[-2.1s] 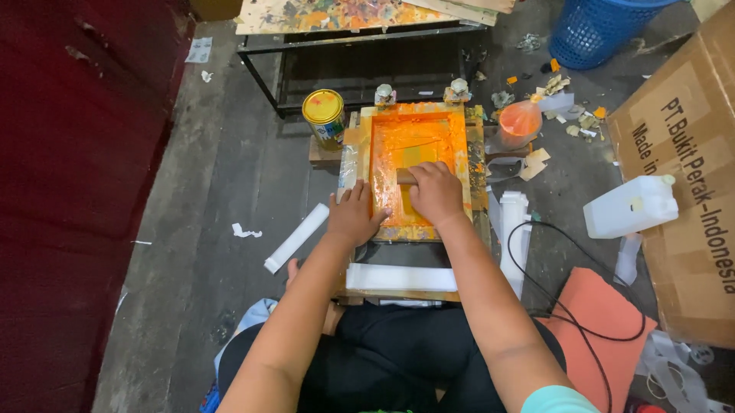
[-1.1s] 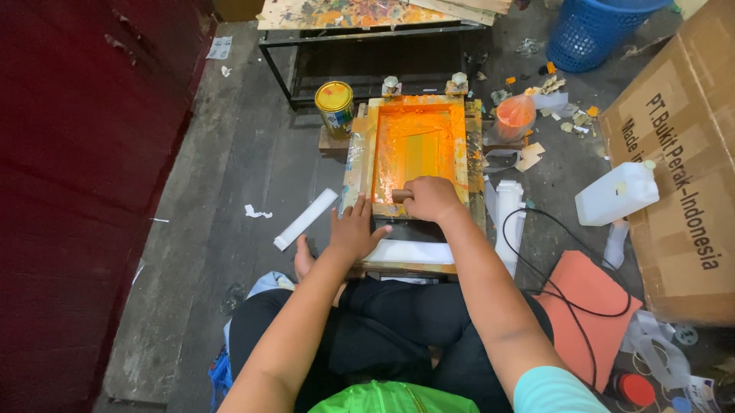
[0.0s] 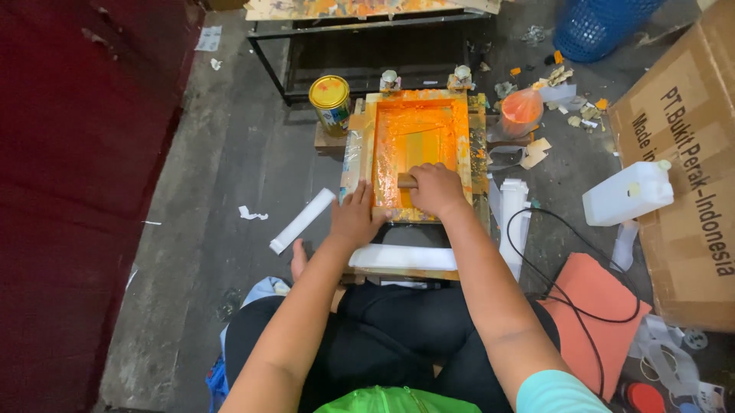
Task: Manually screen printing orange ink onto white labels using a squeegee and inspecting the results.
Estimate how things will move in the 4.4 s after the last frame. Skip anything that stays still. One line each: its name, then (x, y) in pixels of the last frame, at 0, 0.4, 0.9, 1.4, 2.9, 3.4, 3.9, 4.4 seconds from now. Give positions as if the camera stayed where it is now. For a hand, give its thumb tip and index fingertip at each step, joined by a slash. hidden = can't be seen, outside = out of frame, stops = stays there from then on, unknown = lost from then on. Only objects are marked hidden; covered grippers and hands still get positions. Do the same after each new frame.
wooden squeegee: (421, 180) (420, 194) (422, 159) (422, 173) (419, 179) (420, 187) (423, 162) (425, 178)
left hand: (389, 213)/(369, 185) (391, 235)/(369, 207) (389, 198)/(366, 175) (388, 196)/(368, 173) (387, 205)/(367, 179) (389, 222)/(369, 195) (389, 199)/(369, 176) (391, 211)/(372, 186)
right hand: (416, 189)/(413, 179) (418, 198)/(417, 200) (421, 170)/(412, 158) (415, 184)/(413, 165) (419, 190)/(413, 170) (419, 194)/(414, 194) (425, 172)/(416, 161) (427, 186)/(419, 171)

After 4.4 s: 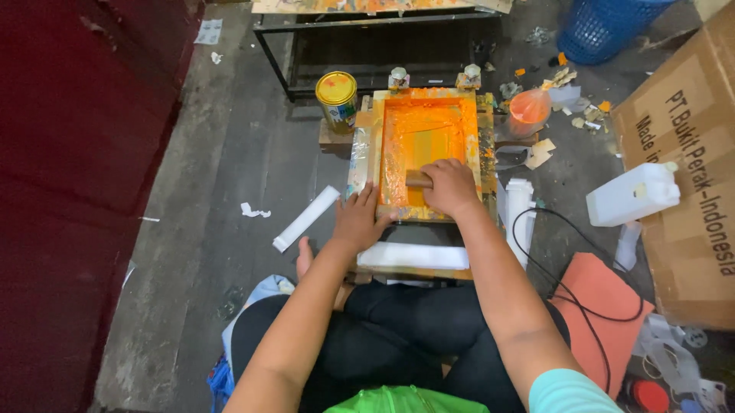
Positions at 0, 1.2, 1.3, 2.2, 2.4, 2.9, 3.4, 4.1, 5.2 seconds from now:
wooden squeegee: (430, 179) (467, 212) (465, 211) (462, 213) (465, 214) (465, 214) (466, 212) (482, 173) (482, 170)
left hand: (396, 213)/(376, 187) (387, 233)/(381, 215) (387, 232)/(381, 215) (386, 238)/(382, 217) (387, 239)/(382, 218) (386, 238)/(382, 218) (383, 233)/(381, 215) (395, 240)/(388, 224) (418, 255)/(409, 240)
right hand: (432, 187)/(424, 172) (478, 228)/(467, 204) (474, 230)/(465, 205) (447, 231)/(443, 197) (455, 232)/(444, 202) (451, 232)/(444, 200) (451, 229)/(441, 195) (455, 196)/(457, 182) (458, 196)/(456, 185)

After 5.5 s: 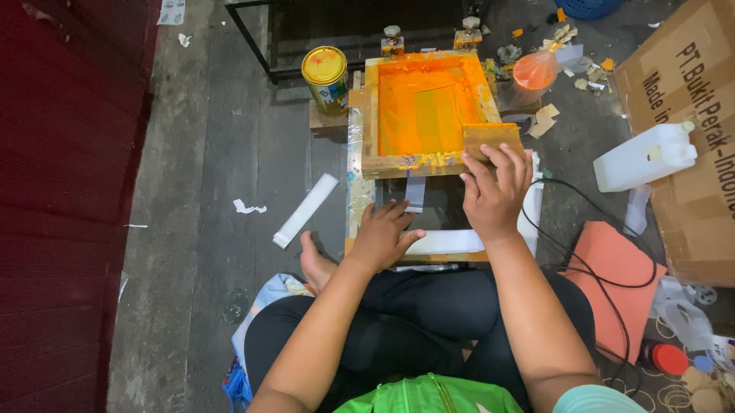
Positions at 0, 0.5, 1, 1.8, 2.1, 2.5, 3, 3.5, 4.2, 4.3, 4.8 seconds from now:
wooden squeegee: (491, 140) (491, 141) (481, 165) (475, 181) stops
wooden printing screen with orange ink: (431, 112) (430, 112) (426, 123) (423, 130) stops
translucent white label strip: (415, 193) (405, 196) (411, 215) (396, 198) (388, 195) (415, 181) (438, 203) (456, 218) (427, 213) (419, 213) (382, 204)
left hand: (424, 232)/(413, 218) (406, 222)/(411, 224) (385, 223)/(397, 220) (343, 202)/(341, 198) (346, 202)/(342, 197) (356, 203)/(354, 196) (386, 217)/(383, 209) (405, 223)/(400, 218) (368, 211)/(366, 211) (359, 209)/(357, 209) (326, 197)/(324, 199)
right hand: (462, 169)/(461, 157) (462, 171)/(462, 157) (459, 192)/(457, 168) (457, 208)/(457, 182) (420, 216)/(434, 190) (420, 210)/(425, 196) (411, 213)/(399, 219) (410, 217)/(400, 203) (418, 210)/(408, 198) (419, 210)/(409, 198) (421, 206)/(413, 192)

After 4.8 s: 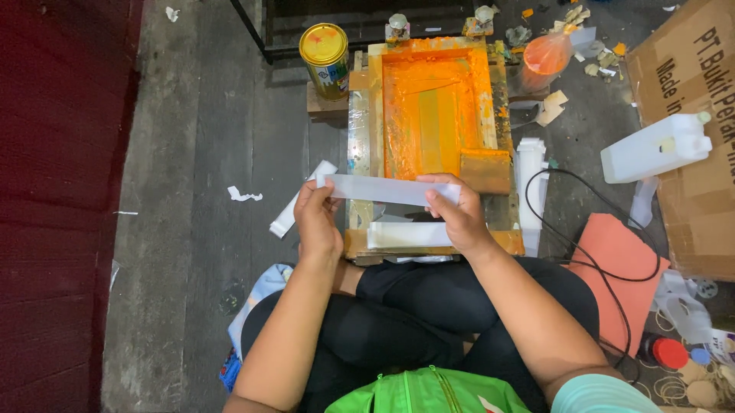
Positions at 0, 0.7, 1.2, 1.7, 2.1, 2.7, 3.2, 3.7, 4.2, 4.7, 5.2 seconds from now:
translucent white label strip: (389, 190) (368, 184) (370, 183) (373, 181) (379, 179) (377, 200) (377, 202) (381, 199) (389, 194) (408, 182) (410, 174)
left hand: (330, 182)/(328, 184) (311, 176)/(307, 179) (314, 176)/(310, 179) (315, 173)/(313, 174) (342, 182)/(356, 155) (406, 205)/(417, 196) (404, 198)/(417, 209) (401, 197)/(410, 191) (389, 191)/(400, 185) (375, 185)/(392, 197) (353, 177)/(356, 172)
right hand: (429, 192)/(421, 178) (434, 188)/(427, 173) (430, 189)/(425, 172) (435, 185)/(430, 172) (443, 182)/(436, 168) (414, 203)/(407, 187) (413, 205)/(404, 190) (426, 196)/(417, 183) (448, 187)/(441, 174) (474, 178)/(469, 164) (472, 172)/(471, 161)

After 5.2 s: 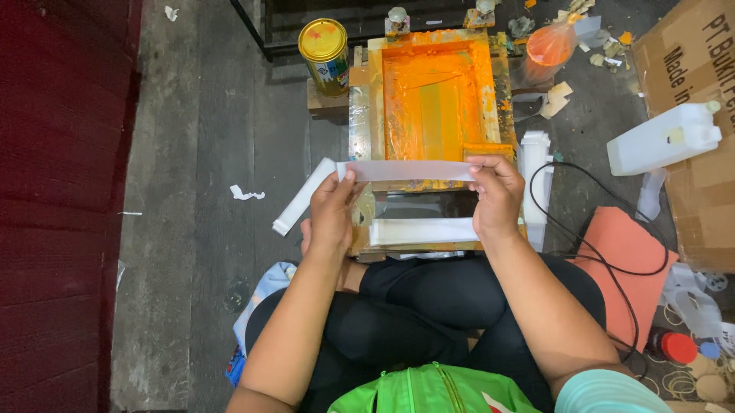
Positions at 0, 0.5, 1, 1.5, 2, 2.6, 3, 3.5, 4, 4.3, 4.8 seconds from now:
translucent white label strip: (409, 171) (408, 165) (408, 169) (405, 167) (408, 184) (410, 178) (427, 181) (453, 195) (453, 196) (448, 194) (429, 193)
left hand: (352, 175)/(355, 170) (345, 177)/(339, 178) (331, 186)/(342, 165) (351, 176)/(343, 163) (363, 183)/(353, 171) (353, 187)/(340, 184) (367, 191)/(353, 189) (395, 202)/(383, 200) (400, 206)/(388, 205) (395, 204)/(382, 205) (372, 196)/(361, 192)
right hand: (471, 168)/(470, 158) (467, 171)/(467, 168) (479, 176)/(475, 172) (460, 164)/(464, 153) (435, 179)/(431, 158) (444, 185)/(436, 163) (421, 192)/(419, 194) (405, 203)/(392, 191) (403, 203)/(391, 188) (407, 201)/(395, 185) (415, 197)/(402, 180)

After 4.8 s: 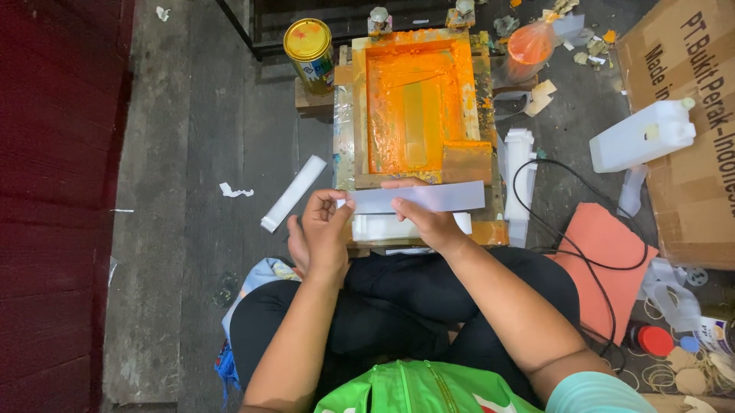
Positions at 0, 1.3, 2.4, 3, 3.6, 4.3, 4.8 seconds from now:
translucent white label strip: (411, 198) (351, 192) (342, 191) (334, 204) (332, 205) (343, 201) (349, 197)
left hand: (354, 201)/(343, 198) (298, 191)/(280, 190) (313, 188)/(327, 165) (384, 206)/(383, 183) (381, 202)/(381, 191) (374, 196)/(370, 190) (365, 193)/(361, 192)
right hand: (397, 203)/(385, 185) (405, 196)/(395, 178) (413, 190)/(401, 176) (400, 201)/(386, 188) (392, 204)/(380, 193) (406, 193)/(397, 185) (411, 188)/(405, 183)

